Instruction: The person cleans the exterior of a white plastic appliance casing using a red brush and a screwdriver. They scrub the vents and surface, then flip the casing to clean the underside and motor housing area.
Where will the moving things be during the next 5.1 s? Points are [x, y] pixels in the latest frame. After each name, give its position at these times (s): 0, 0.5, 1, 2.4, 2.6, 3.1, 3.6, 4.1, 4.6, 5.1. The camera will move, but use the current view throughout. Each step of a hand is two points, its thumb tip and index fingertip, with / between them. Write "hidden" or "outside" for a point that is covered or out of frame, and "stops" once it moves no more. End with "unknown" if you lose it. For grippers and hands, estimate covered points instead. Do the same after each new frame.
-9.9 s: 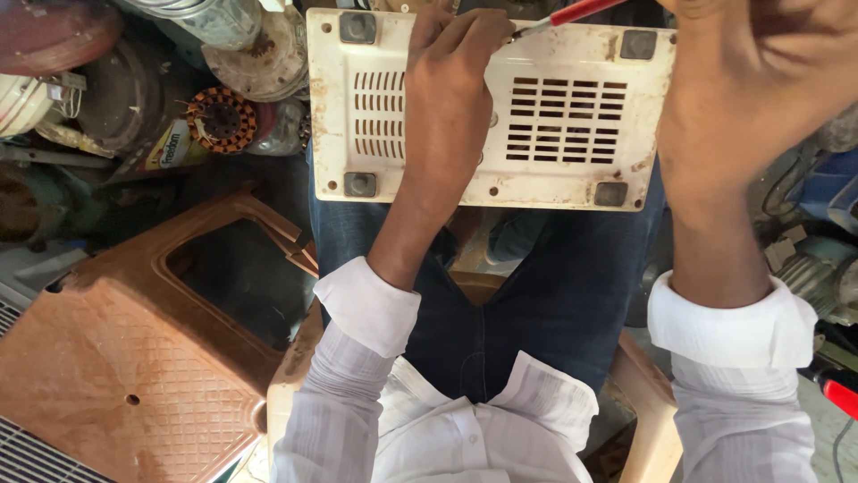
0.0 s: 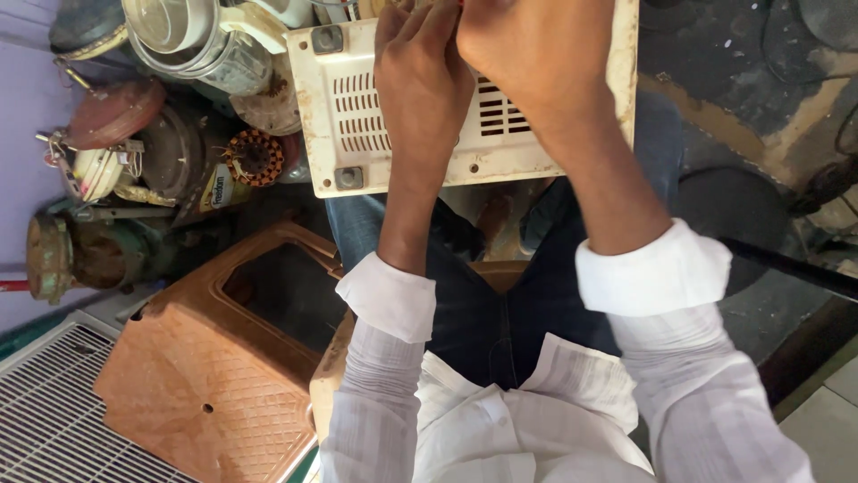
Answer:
white plastic appliance casing: [469, 97] [477, 97] [466, 111] [466, 111] [466, 111] [467, 107] [478, 123] [485, 138] [521, 119] [516, 153]
red T-handle screwdriver: hidden hidden hidden [663, 129] [666, 105] [684, 68] [619, 43] [560, 48] [537, 67] [532, 76]
left hand: [454, 23]/outside [468, 22]/outside [305, 112]/[293, 86] [275, 237]/[223, 189] [272, 218]/[201, 174] [231, 68]/[253, 25] [263, 43]/[300, 15] outside outside outside

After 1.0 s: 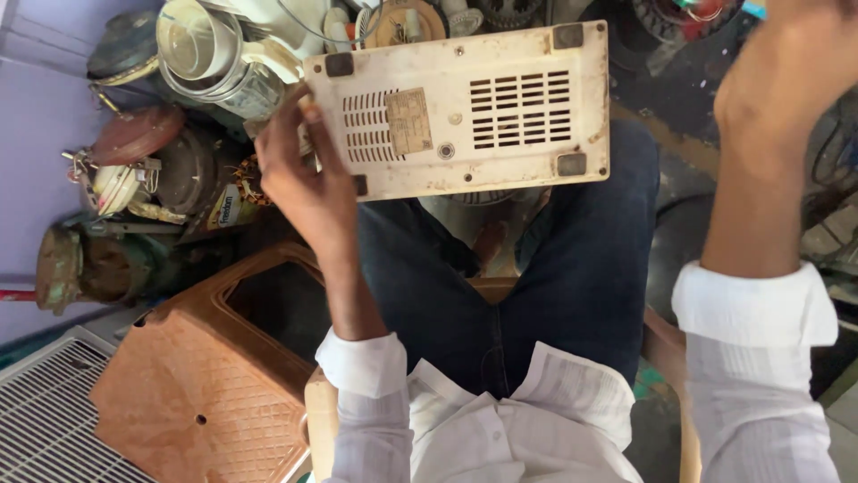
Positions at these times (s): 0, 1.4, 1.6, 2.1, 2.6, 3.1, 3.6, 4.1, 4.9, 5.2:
white plastic appliance casing: [459, 114] [459, 114] [459, 114] [459, 117] [469, 132] [477, 143] [509, 123] [505, 156] [504, 141] [493, 116]
red T-handle screwdriver: hidden [649, 146] [649, 125] [657, 89] [601, 69] [553, 70] [530, 88] [518, 102] stops
left hand: [316, 111]/[307, 89] [288, 216]/[241, 177] [287, 193]/[226, 156] [252, 78]/[271, 46] [280, 60]/[312, 38] [308, 26]/[332, 21] [307, 6]/outside [318, 24]/[337, 13] [302, 44]/[340, 31] [338, 68]/[351, 34]
right hand: outside [654, 106]/[636, 111] [648, 101]/[632, 112] [653, 85]/[630, 91] [589, 74]/[577, 89] [540, 100]/[544, 105] [520, 121]/[523, 122] [499, 109]/[502, 116] [636, 25]/[615, 32] [626, 58]/[610, 58]

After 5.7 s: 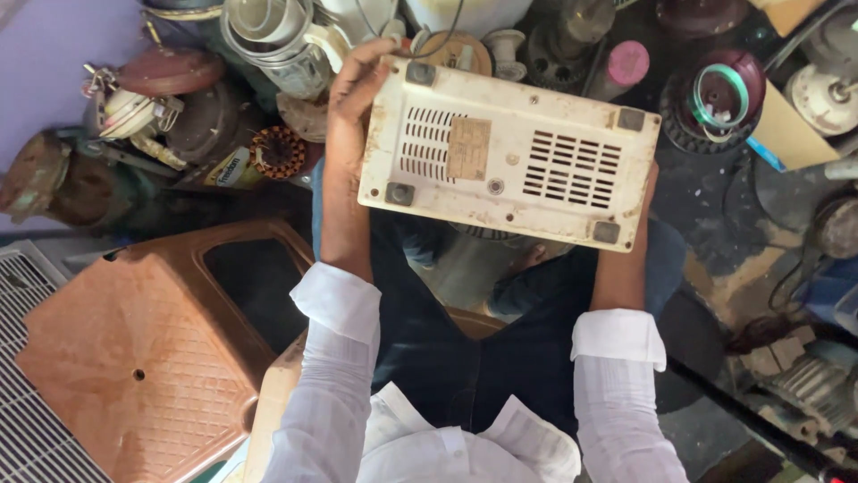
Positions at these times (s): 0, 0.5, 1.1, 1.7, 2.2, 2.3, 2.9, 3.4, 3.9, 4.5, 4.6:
white plastic appliance casing: [509, 154] [516, 145] [509, 145] [488, 126] [463, 120] [458, 127] [460, 128] [467, 112] [467, 103] [469, 117] [465, 120]
left hand: [384, 69]/[391, 44] [355, 87]/[421, 77] [347, 39]/outside outside [282, 12]/[325, 4] [292, 21]/[335, 17] [336, 19]/[343, 38] [364, 44]/[374, 58] [361, 41]/[372, 53] [371, 39]/[379, 51] [368, 40]/[378, 53]
right hand: [639, 160]/[615, 148] [621, 179]/[602, 163] [597, 155]/[576, 142] [566, 152]/[546, 154] [620, 148]/[590, 161] [605, 156]/[581, 165] [569, 176]/[557, 180] [577, 148]/[555, 172] [585, 136]/[574, 132] [570, 166]/[565, 159] [568, 170]/[563, 158]

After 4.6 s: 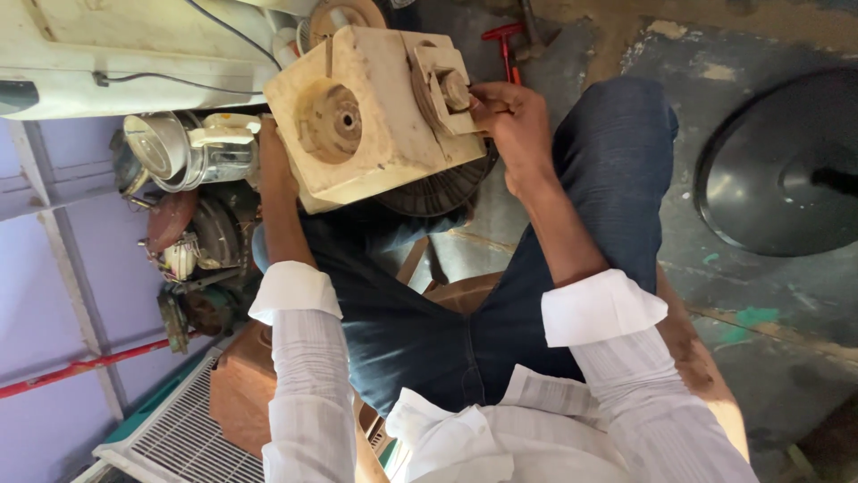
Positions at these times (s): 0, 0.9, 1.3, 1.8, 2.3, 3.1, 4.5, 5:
white plastic appliance casing: [373, 118] [362, 127] [386, 118] [393, 89] [409, 39] [405, 35] hidden [359, 165]
red-handled paintbrush: [517, 76] [517, 76] [517, 76] [517, 76] [517, 76] [541, 12] [349, 324] [367, 305]
left hand: [268, 115]/[290, 107] [291, 115]/[275, 81] [355, 103]/[318, 60] [366, 94]/[317, 45] [374, 68]/[321, 26] [375, 68]/[319, 28] unknown
right hand: [472, 106]/[467, 91] [556, 25]/[510, 6] [601, 5]/outside [586, 8]/[576, 17] [527, 82]/[536, 84] [529, 100]/[544, 82] [512, 224]/[490, 212] [523, 217]/[499, 207]

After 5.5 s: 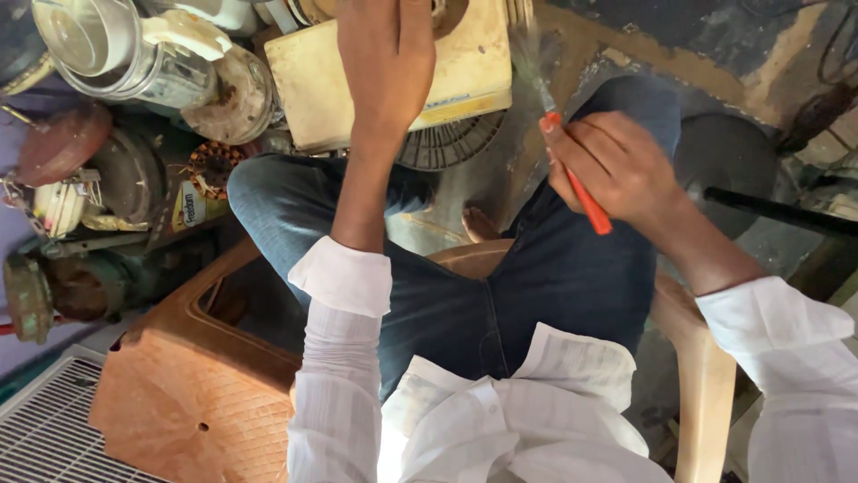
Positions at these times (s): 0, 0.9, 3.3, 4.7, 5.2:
white plastic appliance casing: [395, 67] [387, 56] [368, 43] [372, 48] [377, 52]
red-handled paintbrush: [550, 122] hidden hidden hidden outside

